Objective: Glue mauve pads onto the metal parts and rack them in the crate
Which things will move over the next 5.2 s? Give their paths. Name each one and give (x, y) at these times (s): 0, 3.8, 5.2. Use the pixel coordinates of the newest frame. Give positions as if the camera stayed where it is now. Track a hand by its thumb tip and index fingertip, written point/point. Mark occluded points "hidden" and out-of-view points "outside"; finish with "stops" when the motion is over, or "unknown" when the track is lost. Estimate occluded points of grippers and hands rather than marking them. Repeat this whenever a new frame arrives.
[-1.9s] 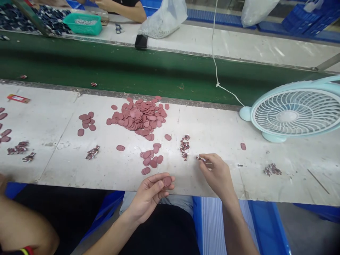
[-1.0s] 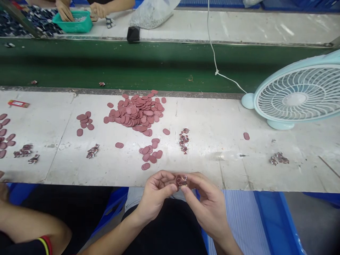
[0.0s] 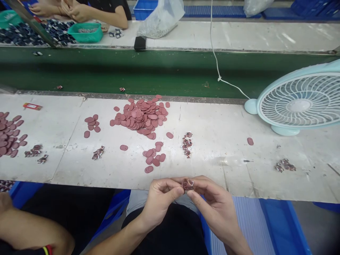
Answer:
right hand: (190, 194)/(188, 185) (185, 125)/(183, 122) (256, 167)/(221, 153)

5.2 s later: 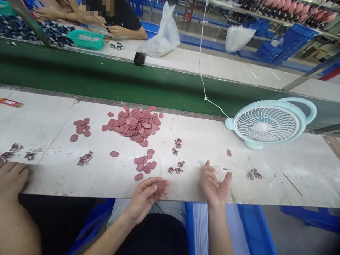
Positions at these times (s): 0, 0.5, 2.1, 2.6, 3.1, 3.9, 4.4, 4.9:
clear glue bottle: (214, 172) (209, 195) (214, 211) (216, 204) (217, 198) (211, 167) stops
mauve oval pad: (161, 186) (171, 192) (175, 196) (175, 196) (174, 196) (157, 186) (161, 187) (168, 191)
small metal part: (181, 164) (181, 164) (181, 164) (181, 164) (181, 164) (180, 164) (181, 175) (173, 190)
left hand: (158, 184)/(163, 180) (168, 194)/(172, 186) (173, 199)/(175, 189) (173, 201)/(175, 190) (172, 200)/(173, 190) (154, 186)/(158, 179) (159, 189)/(161, 182) (166, 196)/(165, 189)
right hand: (231, 174)/(205, 161) (207, 194)/(198, 182) (199, 207)/(198, 191) unknown

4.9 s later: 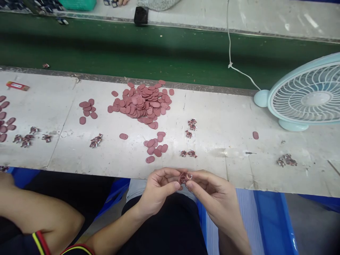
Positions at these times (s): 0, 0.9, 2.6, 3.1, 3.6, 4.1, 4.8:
small metal part: (189, 177) (188, 178) (203, 185) stops
left hand: (181, 183)/(180, 175) (181, 184)/(182, 182) (161, 175)/(158, 173) (160, 173)/(159, 170) unknown
right hand: (190, 186)/(188, 174) (190, 181)/(188, 175) (203, 185)/(202, 184) (203, 185)/(202, 184) (203, 185)/(202, 184) (203, 184)/(202, 184) (208, 192)/(207, 193)

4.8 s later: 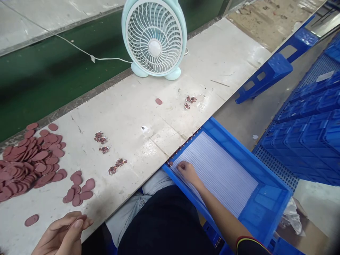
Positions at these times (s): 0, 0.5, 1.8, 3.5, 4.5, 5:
mauve oval pad: (82, 218) (84, 216) (83, 217) hidden (48, 236) (55, 232)
right hand: (176, 166)/(178, 166) (179, 168)/(181, 168) (170, 166)/(172, 165) outside outside (110, 159)/(102, 156)

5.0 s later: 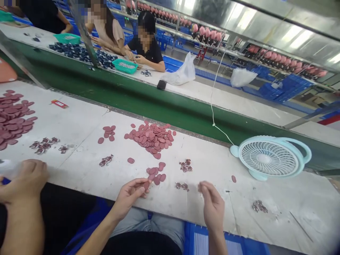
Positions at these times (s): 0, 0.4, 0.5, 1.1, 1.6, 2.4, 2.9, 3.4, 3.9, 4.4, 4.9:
clear glue bottle: (219, 190) (215, 191) (221, 196) (218, 226) (219, 230) (223, 236) (218, 197) (216, 193) stops
mauve oval pad: (146, 186) (171, 203) (178, 204) (186, 207) (185, 208) (185, 209) (174, 203) (170, 198) (179, 206) (181, 209) (183, 208)
small metal part: (185, 187) (185, 187) (185, 187) (185, 187) (185, 187) (185, 187) (185, 187) (189, 188) (189, 213) (187, 210) (186, 209)
left hand: (145, 187)/(148, 181) (169, 203)/(173, 197) (176, 205)/(179, 199) (184, 209)/(188, 200) (183, 210)/(187, 201) (182, 211)/(186, 203) (172, 204)/(176, 197) (168, 199)/(171, 192) (179, 212)/(180, 200) (180, 215)/(179, 210) (181, 211)/(180, 213)
right hand: (204, 188)/(197, 179) (230, 190)/(218, 184) (227, 193)/(217, 188) (206, 217)/(210, 205) unknown

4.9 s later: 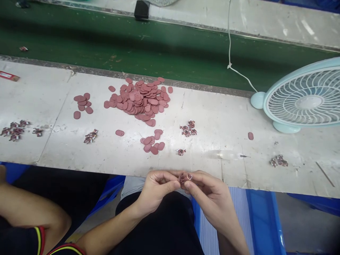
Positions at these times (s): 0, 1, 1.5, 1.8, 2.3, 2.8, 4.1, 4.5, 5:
small metal part: (188, 179) (196, 184) (233, 201) (204, 186) (202, 187) hidden hidden hidden hidden
mauve oval pad: hidden hidden (153, 139) (145, 136) (153, 161) hidden (163, 175) (163, 171) (174, 176)
small metal part: (181, 152) (181, 152) (181, 152) (181, 152) (181, 152) (181, 152) (181, 151) (184, 155) (180, 176)
left hand: (180, 183)/(180, 185) (177, 178)/(179, 172) (153, 143)/(152, 140) (149, 140)/(146, 130) (154, 162)/(155, 156) (163, 175)/(169, 168) (161, 180)/(161, 170) (160, 175)/(161, 168) (172, 183)/(170, 178)
right hand: (188, 186)/(183, 176) (201, 188)/(200, 180) (234, 201)/(234, 200) (206, 184)/(205, 186) (206, 194)/(208, 194) unknown

